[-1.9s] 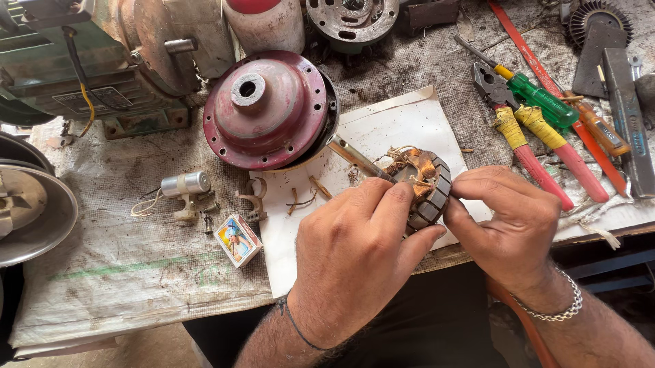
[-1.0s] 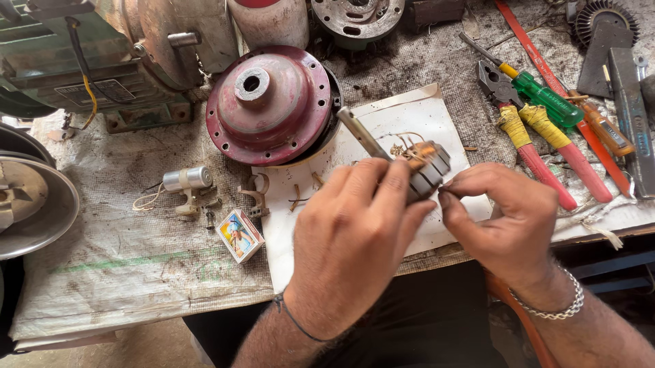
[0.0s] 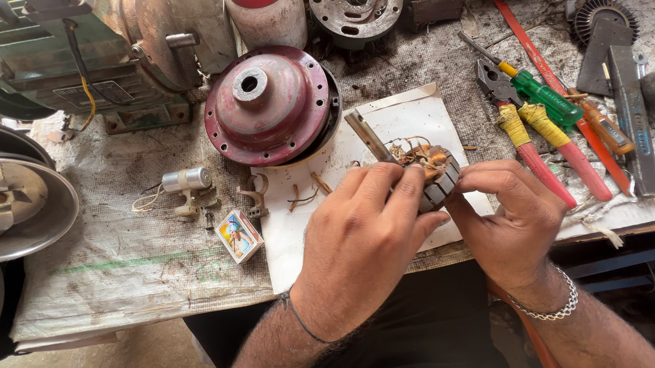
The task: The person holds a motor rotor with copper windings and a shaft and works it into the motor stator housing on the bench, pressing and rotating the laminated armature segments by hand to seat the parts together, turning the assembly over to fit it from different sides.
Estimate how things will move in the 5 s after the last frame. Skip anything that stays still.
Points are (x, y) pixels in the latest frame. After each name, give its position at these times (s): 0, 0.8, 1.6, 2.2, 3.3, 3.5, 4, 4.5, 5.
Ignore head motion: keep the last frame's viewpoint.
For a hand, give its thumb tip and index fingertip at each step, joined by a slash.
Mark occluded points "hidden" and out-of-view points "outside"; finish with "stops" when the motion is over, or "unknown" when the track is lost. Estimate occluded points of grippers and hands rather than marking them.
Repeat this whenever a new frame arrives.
motor rotor with copper windings and shaft: (426, 178) (426, 178) (426, 178) (421, 166) (417, 158) stops
left hand: (438, 223)/(418, 166) (440, 227)/(417, 168) (441, 226)/(419, 175) (430, 204)/(406, 158) (408, 206)/(386, 154) (401, 205)/(383, 154) (400, 204)/(383, 157) (389, 200)/(380, 151) (389, 197)/(380, 148)
right hand: (447, 188)/(463, 178) (446, 186)/(463, 172) (459, 189)/(465, 184) (441, 187)/(460, 152) (429, 186)/(459, 132) (428, 186)/(460, 128) (425, 189)/(461, 127) (425, 191)/(458, 127) (421, 194)/(461, 127)

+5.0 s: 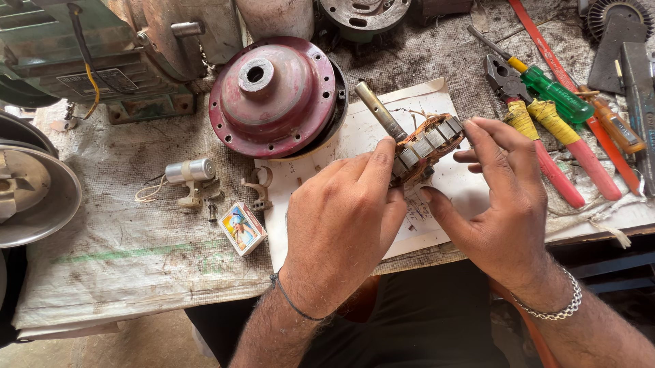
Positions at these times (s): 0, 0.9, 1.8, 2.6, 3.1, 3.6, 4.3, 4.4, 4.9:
motor rotor with copper windings and shaft: (423, 149) (410, 172) (413, 174) (429, 183) (429, 183) (429, 183) (433, 184) (435, 186) (436, 191)
left hand: (395, 193)/(387, 143) (405, 204)/(394, 146) (412, 207)/(401, 148) (425, 223)/(421, 169) (426, 223)/(421, 169) (425, 223)/(423, 170) (422, 225)/(428, 170) (423, 230)/(428, 171) (424, 237)/(434, 179)
right hand: (427, 191)/(469, 124) (428, 195)/(458, 139) (434, 203)/(446, 177) (448, 202)/(469, 188) (447, 202)/(467, 188) (448, 202)/(468, 188) (437, 214)/(459, 198) (435, 215)/(460, 199) (432, 223)/(483, 203)

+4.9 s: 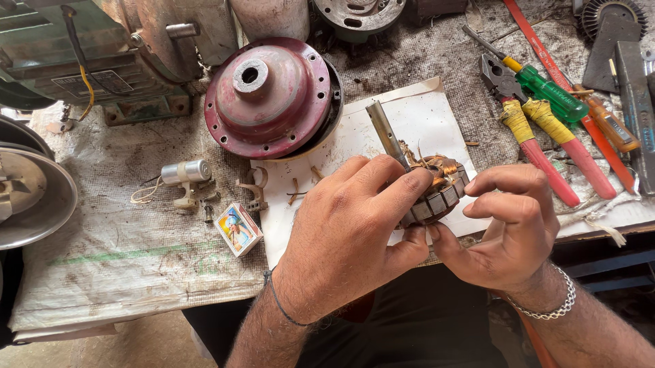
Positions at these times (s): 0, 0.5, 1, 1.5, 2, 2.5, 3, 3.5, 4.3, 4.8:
motor rotor with copper windings and shaft: (430, 190) (429, 199) (430, 199) (426, 187) (423, 182) stops
left hand: (417, 236)/(427, 178) (408, 249)/(426, 191) (410, 249)/(426, 191) (405, 225)/(417, 168) (409, 223)/(422, 156) (408, 219)/(421, 154) (409, 222)/(417, 158) (411, 222)/(417, 157) (407, 224)/(416, 157) (405, 224)/(413, 160)
right hand: (426, 222)/(476, 202) (420, 243)/(477, 215) (419, 238)/(461, 221) (423, 213)/(458, 200) (422, 210)/(451, 198) (423, 204)/(451, 190) (422, 204)/(444, 193) stops

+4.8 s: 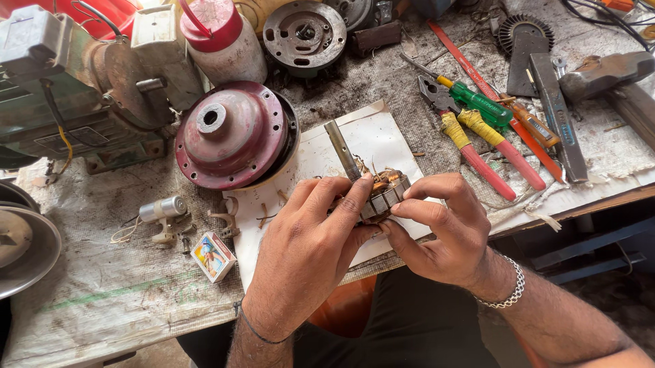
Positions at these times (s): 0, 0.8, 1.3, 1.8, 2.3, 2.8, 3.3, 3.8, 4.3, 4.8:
motor rotor with copper windings and shaft: (378, 194) (378, 195) (377, 195) (377, 195) (376, 194) (376, 191) (370, 183) (373, 186) (373, 191) (379, 192)
left hand: (370, 235)/(367, 176) (371, 237)/(368, 178) (371, 237)/(368, 178) (369, 236)/(368, 177) (371, 236)/(368, 177) (364, 232)/(355, 171) (351, 224)/(333, 182) (366, 222)/(344, 183) (374, 225)/(349, 183) (386, 230)/(360, 186)
right hand: (385, 218)/(399, 206) (384, 220)/(398, 207) (384, 220)/(397, 207) (384, 219)/(398, 207) (384, 220)/(398, 208) (386, 211)/(408, 196) (389, 198)/(409, 165) (392, 195)/(410, 161) (386, 205)/(408, 161) (404, 195)/(412, 162)

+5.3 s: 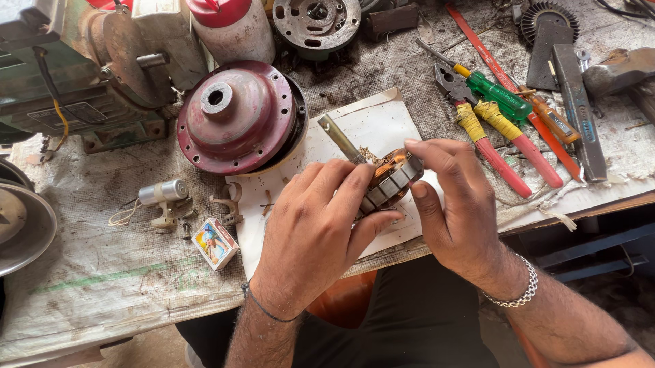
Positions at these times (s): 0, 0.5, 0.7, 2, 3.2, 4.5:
left hand: (398, 220)/(367, 168) (376, 223)/(351, 176) (376, 219)/(356, 175) (373, 225)/(359, 198) (361, 195)/(359, 184) (365, 188)/(367, 175)
right hand: (411, 182)/(413, 144) (430, 171)/(414, 137) (401, 197)/(402, 154) (393, 214)/(398, 171) (405, 192)/(410, 146) (407, 190)/(414, 143)

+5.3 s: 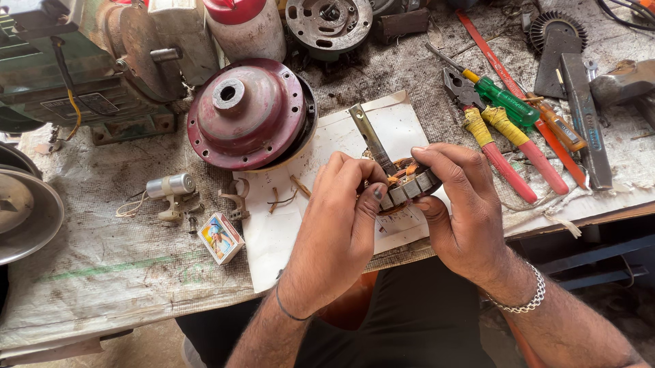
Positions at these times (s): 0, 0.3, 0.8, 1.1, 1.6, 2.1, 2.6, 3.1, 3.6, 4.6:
motor rotor with copper windings and shaft: (401, 185) (403, 183) (403, 180) (406, 178) (401, 195) (398, 189) (394, 176) stops
left hand: (378, 187)/(379, 182) (384, 194)/(388, 182) (395, 219)/(379, 176) (395, 208)/(381, 170) (407, 221)/(394, 183) (397, 217)/(389, 176) (396, 201)/(383, 157) (397, 202)/(383, 157) (395, 204)/(381, 164) (395, 204)/(394, 157)
right hand: (410, 195)/(421, 149) (413, 192)/(421, 147) (420, 184)/(430, 141) (430, 175)/(435, 140) (436, 183)/(430, 163) (425, 171)/(427, 160) (419, 151)/(420, 143) (421, 134)/(420, 132) (428, 149)/(423, 147) (424, 148)/(417, 145)

